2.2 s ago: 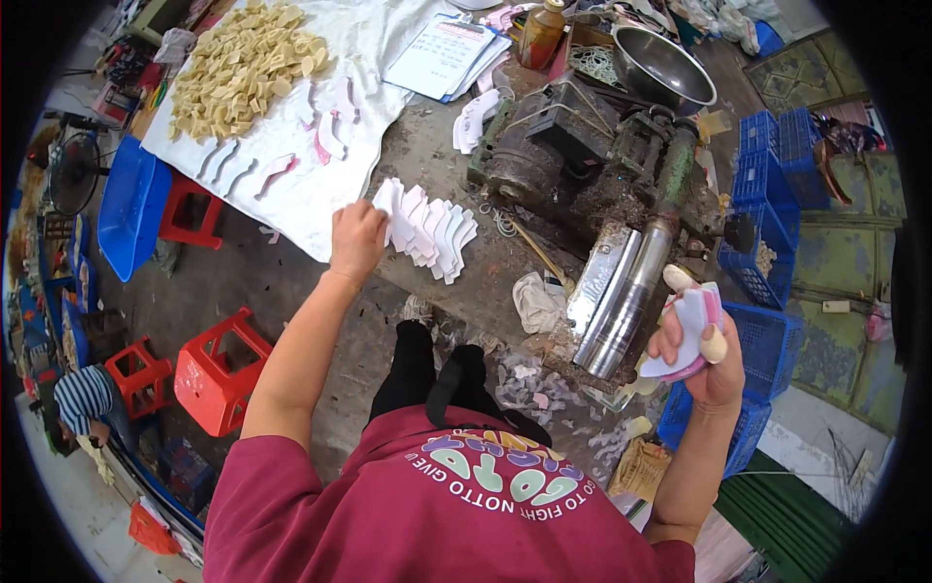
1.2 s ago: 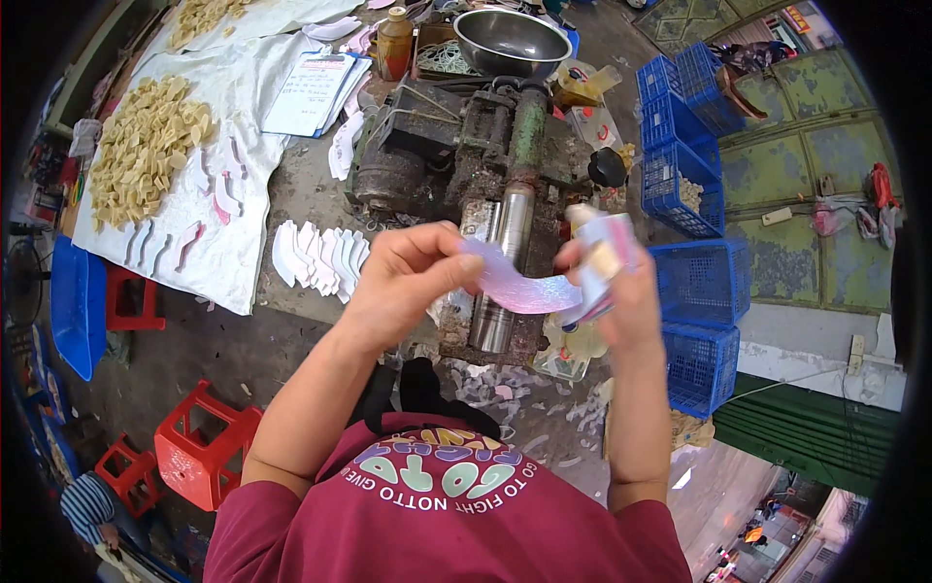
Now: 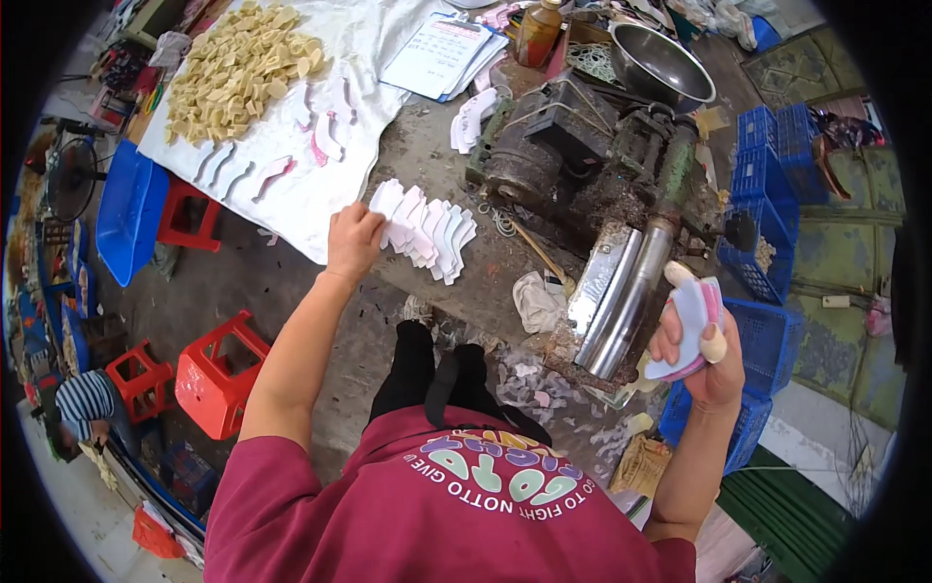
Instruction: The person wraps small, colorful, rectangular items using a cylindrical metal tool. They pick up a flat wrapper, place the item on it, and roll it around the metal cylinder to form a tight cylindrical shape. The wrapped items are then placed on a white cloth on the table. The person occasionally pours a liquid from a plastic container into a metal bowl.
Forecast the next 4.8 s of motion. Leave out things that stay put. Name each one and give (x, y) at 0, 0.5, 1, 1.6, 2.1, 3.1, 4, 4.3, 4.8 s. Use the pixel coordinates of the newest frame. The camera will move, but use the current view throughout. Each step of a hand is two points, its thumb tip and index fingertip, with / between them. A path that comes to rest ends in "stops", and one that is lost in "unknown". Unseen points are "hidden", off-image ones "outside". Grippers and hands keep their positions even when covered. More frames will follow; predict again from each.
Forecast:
bundle of multicolored curved strips: (693, 326) (644, 301) (710, 337) (701, 320) (662, 294) (743, 362) (699, 328) (674, 305) (691, 310)
shiny blue curved strip: hidden (612, 281) (670, 313) (488, 210) hidden hidden hidden hidden hidden
pink curved strip: hidden hidden hidden hidden hidden (656, 316) (406, 181) hidden hidden
iridescent green-blue curved strip: hidden hidden hidden hidden hidden hidden hidden (650, 292) (636, 325)
left hand: (381, 223)/(379, 218) (612, 299)/(604, 306) (602, 291)/(606, 275) (446, 193)/(442, 193) (467, 245)/(467, 223) (653, 313)/(649, 321) (381, 185)/(378, 183) (403, 249)/(407, 235) (611, 305)/(608, 307)
right hand: (713, 330)/(674, 281) (599, 337)/(615, 252) (699, 358)/(684, 315) (703, 315)/(677, 288) (639, 329)/(639, 261) (738, 370)/(722, 315) (714, 324)/(679, 285) (660, 331)/(650, 268) (668, 315)/(677, 275)

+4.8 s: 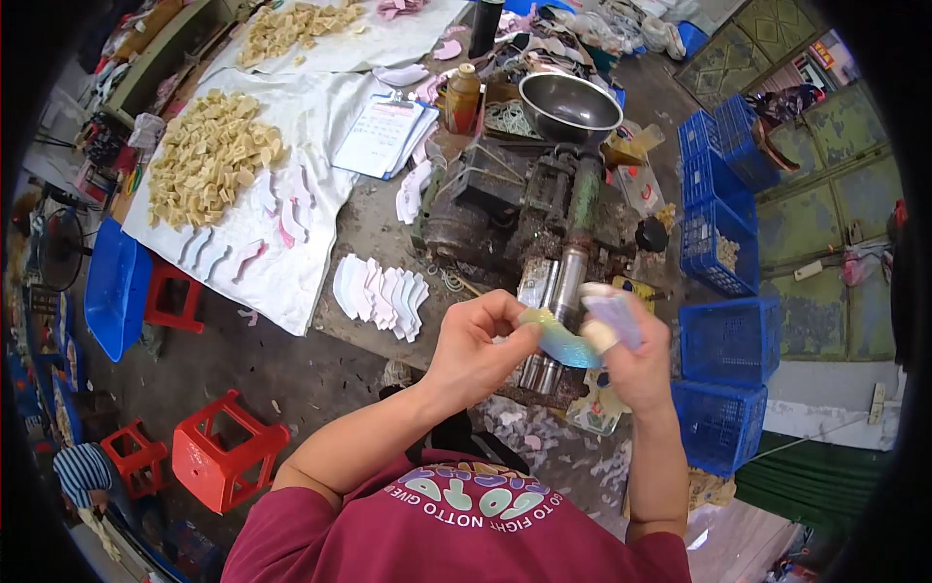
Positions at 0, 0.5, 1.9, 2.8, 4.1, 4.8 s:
bundle of multicolored curved strips: (613, 318) (655, 349) (580, 323) (634, 339) (605, 323) (454, 276)
iridescent green-blue curved strip: (561, 341) (606, 343) hidden hidden hidden hidden
small stack of white and pink curved strips: (291, 223) (291, 223) (291, 223) (291, 223) (294, 214) (410, 281)
left hand: (534, 328)/(532, 331) (537, 322)/(534, 292) (565, 328)/(564, 332) (522, 316)/(525, 301) (300, 222)/(284, 229) (431, 303)/(419, 289)
right hand: (591, 327)/(594, 290) (645, 370)/(625, 339) (544, 367)/(549, 289) (624, 359)/(607, 345) (602, 305)/(586, 289) (438, 267)/(434, 254)

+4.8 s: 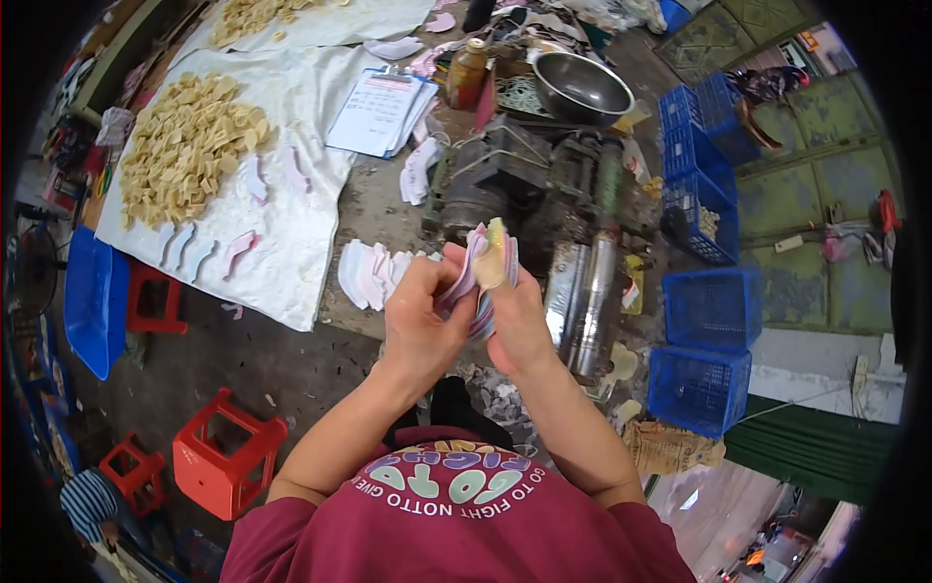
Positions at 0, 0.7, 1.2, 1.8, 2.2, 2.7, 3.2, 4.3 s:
bundle of multicolored curved strips: (494, 265) (605, 321) (631, 325) (682, 345) (640, 310) (665, 314) (634, 304) (672, 337)
pink curved strip: hidden hidden hidden (625, 320) (608, 319) (384, 256) hidden hidden
pink curved strip: hidden hidden hidden hidden hidden hidden (613, 299) (629, 322)
left hand: (469, 293)/(458, 280) (589, 333)/(581, 327) (613, 330)/(607, 333) (613, 325)/(613, 319) (552, 304)/(555, 291) (379, 250)/(373, 254) (508, 302)/(500, 303) (615, 327)/(615, 312)
right hand: (481, 258)/(467, 242) (572, 373)/(565, 282) (590, 373)/(592, 294) (680, 370)/(650, 319) (634, 339)/(614, 311) (693, 297)/(651, 283) (619, 335)/(608, 265) (663, 365)/(634, 323)

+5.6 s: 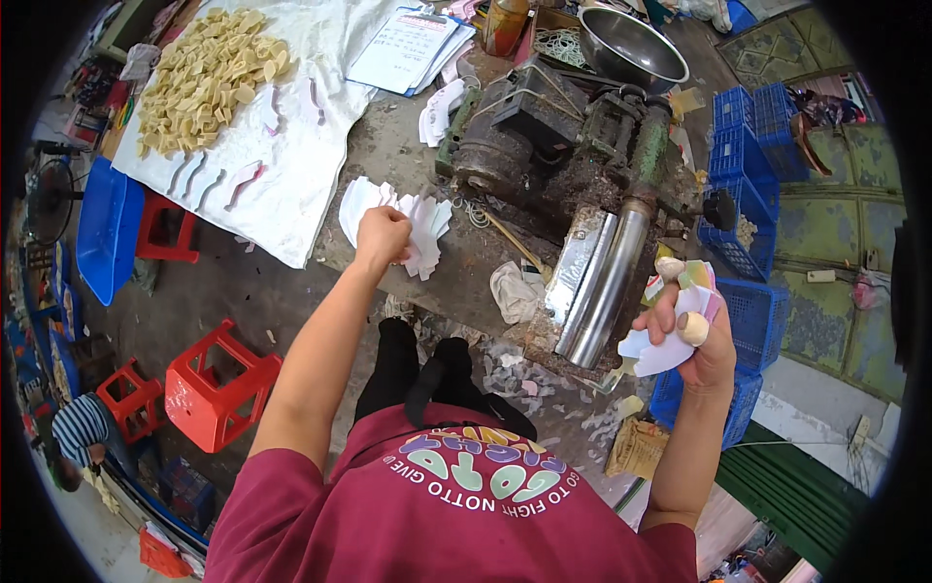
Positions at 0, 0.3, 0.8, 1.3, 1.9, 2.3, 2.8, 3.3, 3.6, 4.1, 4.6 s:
bundle of multicolored curved strips: (681, 313) (671, 291) (713, 322) (696, 339) (680, 306) (699, 317) (657, 290) (722, 304) (694, 338) (683, 301) (683, 308)
pink curved strip: hidden hidden (602, 277) (646, 287) (571, 288) (396, 174) hidden hidden hidden hidden hidden
shiny blue curved strip: hidden hidden hidden hidden hidden hidden hidden (641, 304) (652, 308) (573, 275) (364, 199)
left hand: (405, 224)/(405, 227) (428, 213)/(423, 204) (591, 238)/(585, 241) (638, 277)/(632, 275) (561, 274)/(563, 258) (390, 201)/(390, 197) (571, 289)/(568, 282) (610, 277)/(613, 276) (630, 312)/(627, 301) (556, 263)/(555, 253) (397, 235)/(396, 225)
right hand: (687, 322)/(665, 273) (656, 321)/(648, 256) (700, 339)/(693, 278) (687, 368)/(662, 289) (671, 323)/(648, 282) (728, 320)/(688, 274) (619, 332)/(630, 257) (716, 296)/(708, 256) (688, 375)/(659, 313) (671, 316)/(653, 277) (699, 312)/(668, 267)

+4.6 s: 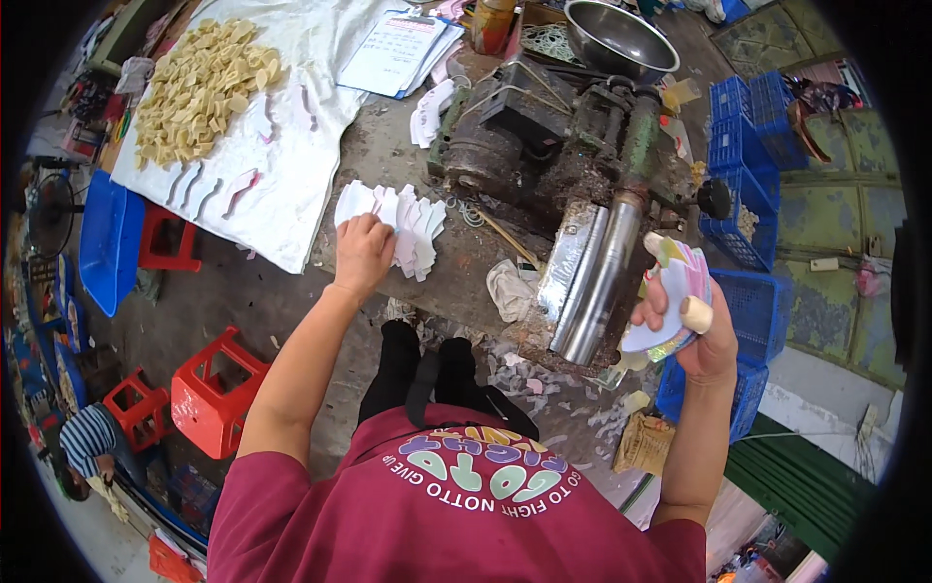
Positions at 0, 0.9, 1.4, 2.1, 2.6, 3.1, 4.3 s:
bundle of multicolored curved strips: (674, 299) (723, 308) (653, 304) (687, 311) (675, 306) (644, 275) (649, 299)
shiny lilac curved strip: hidden (585, 278) (613, 294) (556, 263) (369, 204) hidden hidden
pink curved strip: hidden hidden hidden hidden hidden (621, 273) (616, 304)
left hand: (388, 238)/(387, 228) (581, 265)/(583, 268) (553, 277)/(554, 256) (492, 284)/(512, 249) (373, 223)/(376, 215) (489, 220)/(487, 221) (559, 272)/(568, 252)
right hand: (691, 302)/(658, 256) (729, 304)/(705, 257) (647, 336)/(626, 301) (683, 320)/(664, 284) (685, 306)/(660, 277) (616, 306)/(623, 237) (639, 327)/(618, 291)

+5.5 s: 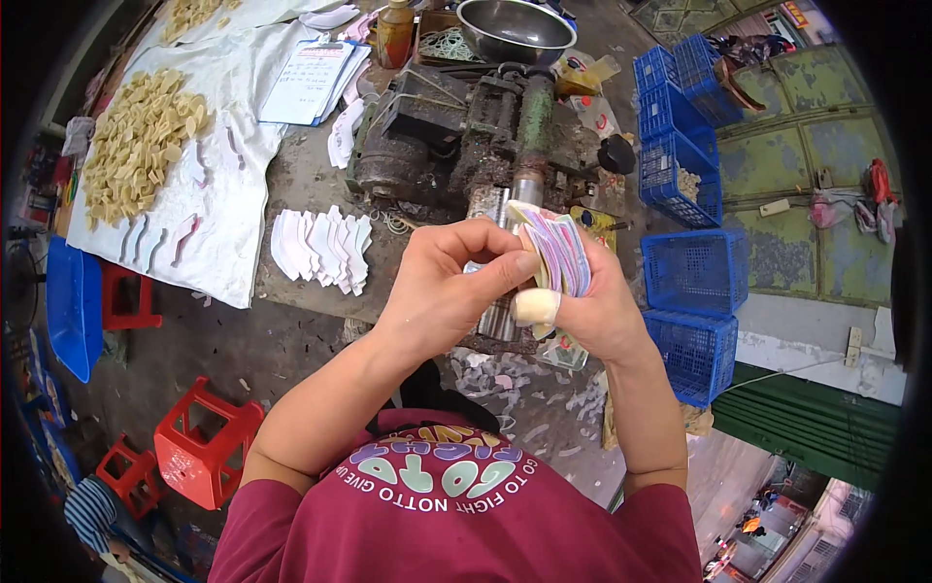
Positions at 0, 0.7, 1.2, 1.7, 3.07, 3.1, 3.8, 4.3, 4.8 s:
bundle of multicolored curved strips: (553, 255) (612, 279) (606, 262) (568, 256) (583, 276) (576, 271) (573, 257) (512, 251) (449, 203)
iridescent yellow-pink curved strip: (529, 251) (569, 266) (409, 237) (286, 240) (291, 245) (291, 245) hidden hidden hidden
iridescent teal curved strip: hidden hidden hidden hidden (544, 276) (539, 276) (300, 237) (273, 223) (273, 223)
small stack of pale lilac curved strips: (232, 147) (232, 147) (232, 147) (232, 147) (232, 147) (232, 147) (232, 147) (238, 148) (203, 157)
left hand: (530, 269)/(532, 269) (475, 258)/(471, 237) (375, 220)/(375, 221) (301, 278)/(307, 258) (470, 260)/(471, 242) (468, 260)/(469, 244) (335, 279)/(338, 264) (242, 154)/(242, 161) (212, 159)/(194, 162)
right hand: (515, 310)/(517, 221) (603, 305)/(577, 271) (603, 267)/(580, 245) (568, 278)/(542, 234) (586, 303)/(561, 279) (578, 300)/(556, 280) (569, 258)/(548, 228) (510, 250)/(500, 223) (448, 169)/(438, 167)

